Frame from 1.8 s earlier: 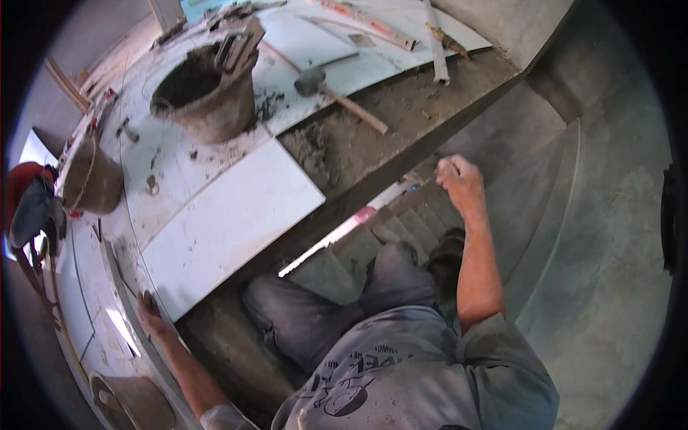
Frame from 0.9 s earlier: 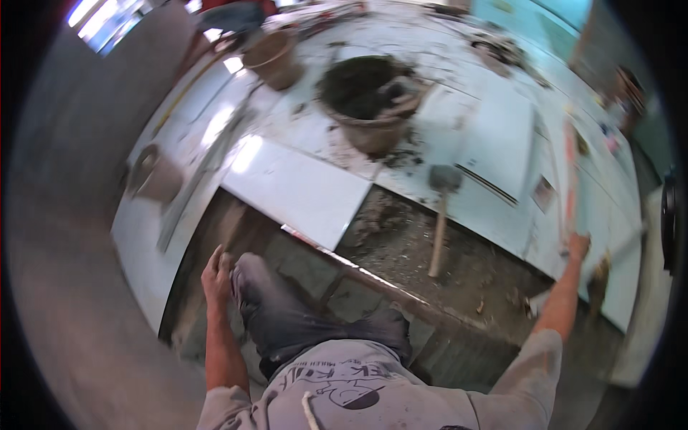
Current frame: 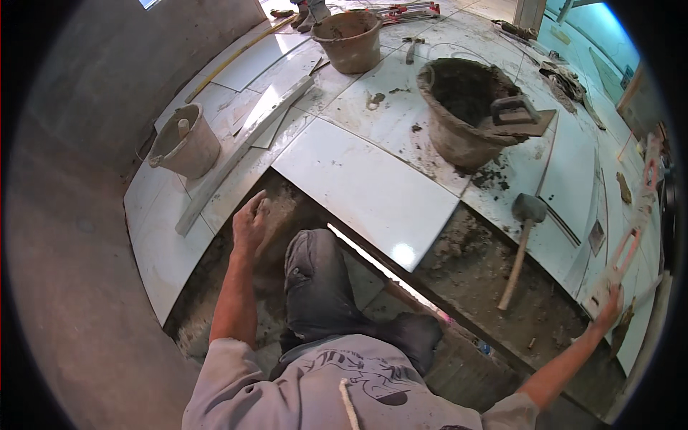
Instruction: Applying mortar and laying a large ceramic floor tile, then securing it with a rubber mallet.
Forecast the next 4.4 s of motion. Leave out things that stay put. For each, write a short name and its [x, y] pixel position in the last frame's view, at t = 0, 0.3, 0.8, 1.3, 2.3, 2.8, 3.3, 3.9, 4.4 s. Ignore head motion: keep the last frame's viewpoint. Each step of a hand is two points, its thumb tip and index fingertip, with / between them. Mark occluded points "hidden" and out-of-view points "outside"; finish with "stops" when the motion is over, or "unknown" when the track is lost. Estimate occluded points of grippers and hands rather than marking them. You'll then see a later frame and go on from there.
spirit level with red insets: [641, 220] [613, 236] [382, 169] [366, 171] [355, 171] [354, 171] [359, 172] [370, 176] [373, 176]
left hand: [267, 202]/[263, 194] [269, 167]/[267, 158] [267, 175]/[266, 164] [269, 176]/[268, 165] [265, 175]/[264, 166] stops
right hand: [616, 285]/[613, 278] [556, 306]/[563, 294] [424, 242]/[439, 234] [417, 219]/[427, 205] [432, 205]/[448, 202] [422, 197]/[439, 195] [398, 192]/[418, 182] [366, 199]/[384, 201] [364, 187]/[384, 185]

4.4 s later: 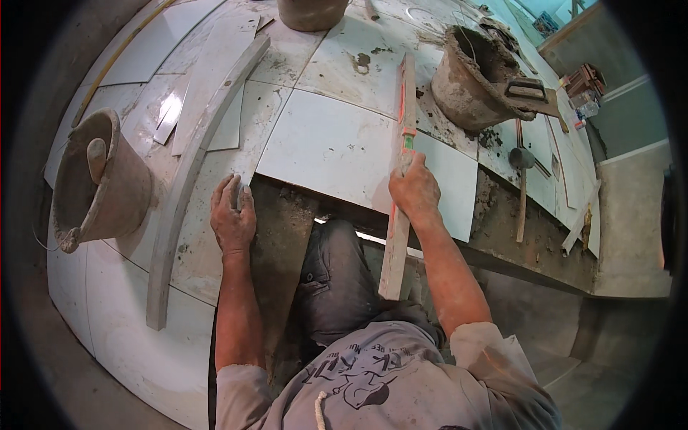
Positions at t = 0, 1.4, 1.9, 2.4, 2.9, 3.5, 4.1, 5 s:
spirit level with red insets: [405, 156] [403, 118] stops
rubber mallet with wooden handle: [523, 183] [523, 183] [523, 183] [523, 183] [523, 183] [523, 183] [518, 182] [566, 191]
left hand: [242, 189]/[236, 176] [239, 199]/[232, 182] [235, 203]/[228, 187] [236, 202]/[230, 187] [235, 194]/[232, 178] [235, 186]/[225, 173] [297, 273]/[278, 259] [485, 261]/[464, 248]
right hand: [399, 171]/[416, 163] [485, 165]/[489, 167] [486, 161]/[488, 167] [489, 158]/[495, 163] [489, 172]/[495, 172] [524, 266]/[518, 271] [509, 204]/[514, 205] [560, 207]/[560, 209]

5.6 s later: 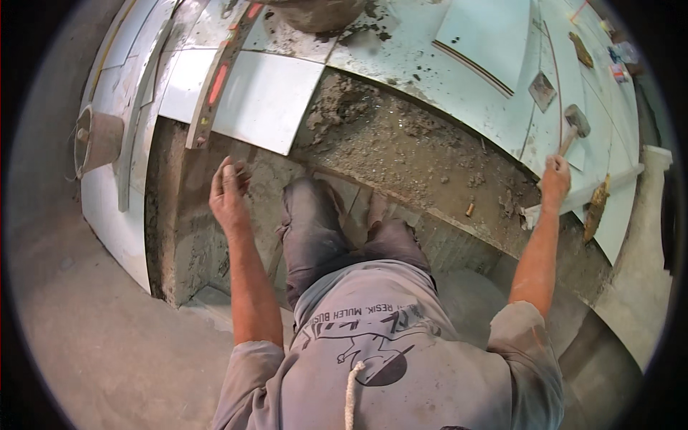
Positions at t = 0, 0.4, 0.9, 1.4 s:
left hand: [227, 167]/[230, 159] [271, 122]/[274, 114] [306, 104]/[309, 95] [291, 97]/[297, 92]
right hand: [551, 157]/[555, 156] [548, 209]/[546, 209] [499, 225]/[498, 224] [518, 219]/[519, 226]

